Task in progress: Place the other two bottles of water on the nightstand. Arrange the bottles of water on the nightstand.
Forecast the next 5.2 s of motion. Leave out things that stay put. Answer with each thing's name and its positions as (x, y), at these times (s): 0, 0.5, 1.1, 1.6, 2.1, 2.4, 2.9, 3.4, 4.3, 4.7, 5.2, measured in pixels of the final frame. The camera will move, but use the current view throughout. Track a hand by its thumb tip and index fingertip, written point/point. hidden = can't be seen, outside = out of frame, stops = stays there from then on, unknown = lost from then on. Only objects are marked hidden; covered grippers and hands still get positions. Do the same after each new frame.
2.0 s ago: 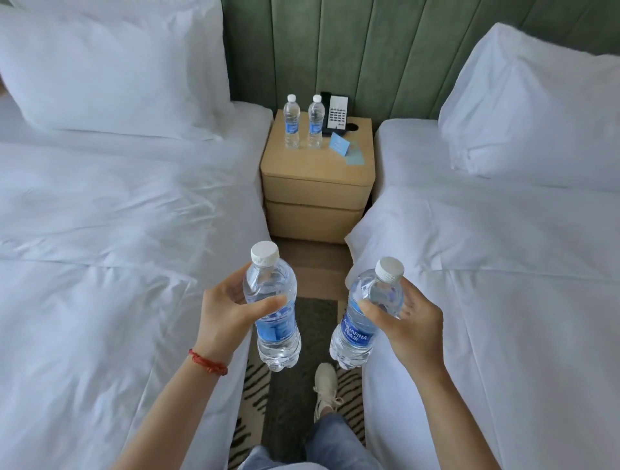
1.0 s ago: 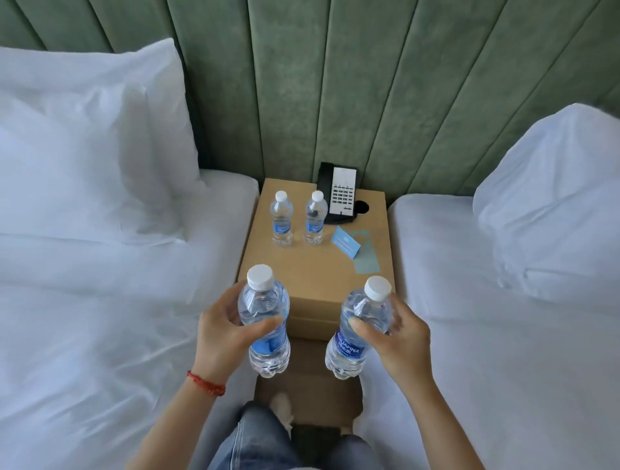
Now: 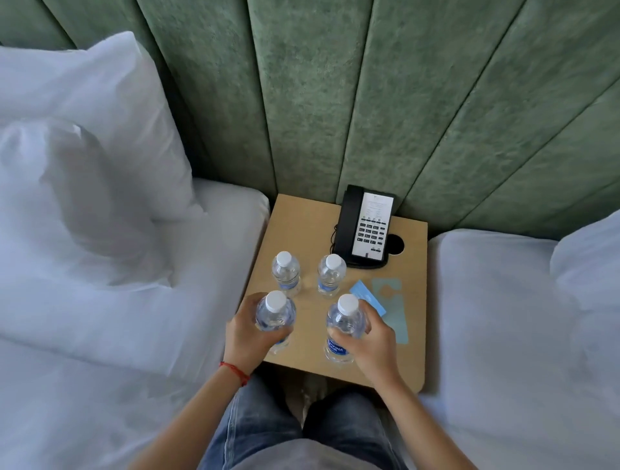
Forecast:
clear water bottle with blue label: (345, 327) (333, 318) (331, 320) (331, 329) stops
clear water bottle with blue label: (286, 272) (286, 272) (286, 272) (286, 272) (286, 272) (286, 272) (286, 271) (285, 266) (291, 202) (294, 198) (293, 197)
clear water bottle with blue label: (331, 274) (331, 274) (331, 274) (331, 274) (331, 274) (331, 274) (332, 273) (328, 265) (323, 206) stops
left hand: (292, 329)/(270, 298) (295, 322)/(281, 291) (292, 328)/(285, 295) (286, 337)/(276, 300) (281, 292)/(268, 276) (286, 272)/(272, 251) (295, 270)/(285, 250) (295, 264)/(289, 244) (298, 194)/(292, 183) stops
right hand: (328, 331)/(341, 310) (316, 319)/(336, 300) (313, 326)/(333, 305) (312, 339)/(335, 313) (327, 296)/(344, 280) (327, 269)/(345, 254) (319, 267)/(333, 251) (315, 261)/(323, 242) (317, 198)/(321, 187) (316, 194)/(324, 184) (314, 199)/(329, 188)

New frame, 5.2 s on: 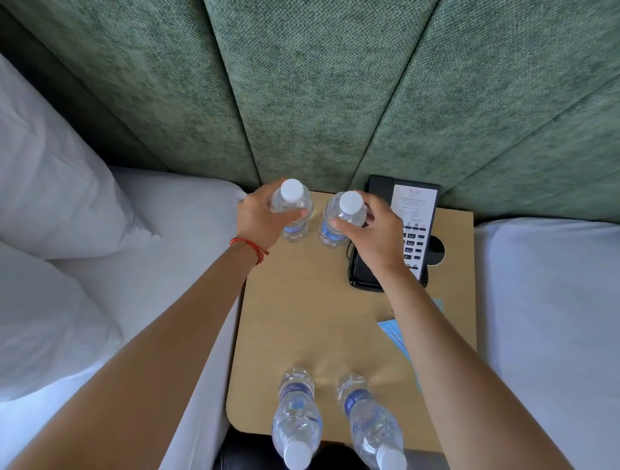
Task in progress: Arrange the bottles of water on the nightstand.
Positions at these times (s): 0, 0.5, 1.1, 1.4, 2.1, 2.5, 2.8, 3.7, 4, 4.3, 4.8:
clear water bottle with blue label: (296, 418) (296, 418) (296, 418) (296, 418) (296, 418) (296, 418) (296, 418) (297, 417) (296, 415) (291, 398) (274, 293)
clear water bottle with blue label: (372, 423) (372, 423) (372, 423) (372, 423) (372, 423) (372, 423) (372, 423) (371, 422) (370, 420) (366, 401) (344, 299)
clear water bottle with blue label: (292, 209) (293, 209) (295, 208) (294, 208) (297, 185) stops
clear water bottle with blue label: (342, 218) (340, 218) (336, 208) (337, 207) (337, 190) stops
left hand: (304, 211)/(290, 185) (306, 214)/(285, 181) (299, 222)/(295, 184) (309, 213)/(286, 180) (307, 186)/(292, 161) (299, 187)/(272, 162) (291, 250)/(282, 229) (314, 463)/(298, 407) (312, 452)/(299, 410) (303, 419)/(289, 380) (286, 300)/(272, 269)
right hand: (330, 220)/(350, 196) (326, 227)/(351, 192) (325, 217)/(343, 184) (323, 216)/(345, 180) (325, 193)/(347, 166) (331, 197)/(362, 171) (366, 250)/(376, 226) (360, 469)/(377, 409) (363, 454)/(373, 411) (357, 423)/(366, 392) (334, 310)/(348, 285)

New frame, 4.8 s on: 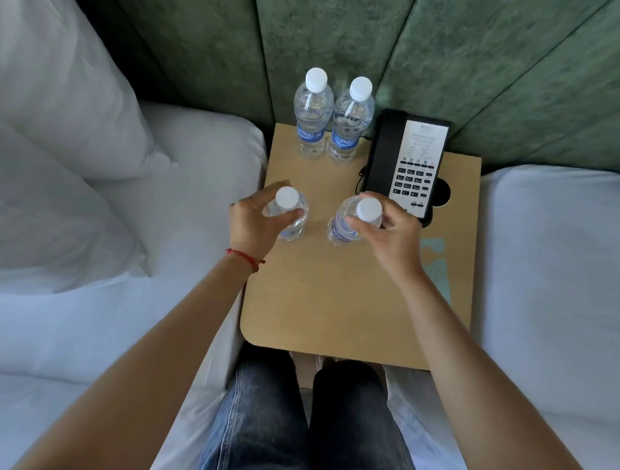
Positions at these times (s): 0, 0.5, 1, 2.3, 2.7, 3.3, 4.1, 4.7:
clear water bottle with blue label: (288, 212) (301, 160) (297, 158) (290, 160) (290, 160) (290, 160) (299, 160) (308, 149)
clear water bottle with blue label: (354, 219) (349, 169) (352, 168) (350, 165) (350, 165) (351, 165) (350, 164) (347, 154)
left hand: (301, 211)/(288, 184) (314, 151)/(303, 129) (305, 156)/(299, 125) (297, 161)/(291, 130) (308, 157)/(283, 132) (305, 162)/(287, 132) (312, 164)/(298, 130) (319, 155)/(306, 120)
right hand: (345, 220)/(359, 197) (340, 161)/(353, 137) (343, 163)/(353, 139) (343, 163)/(360, 141) (344, 164)/(360, 141) (343, 163)/(359, 141) (342, 162)/(357, 140) (340, 151)/(354, 127)

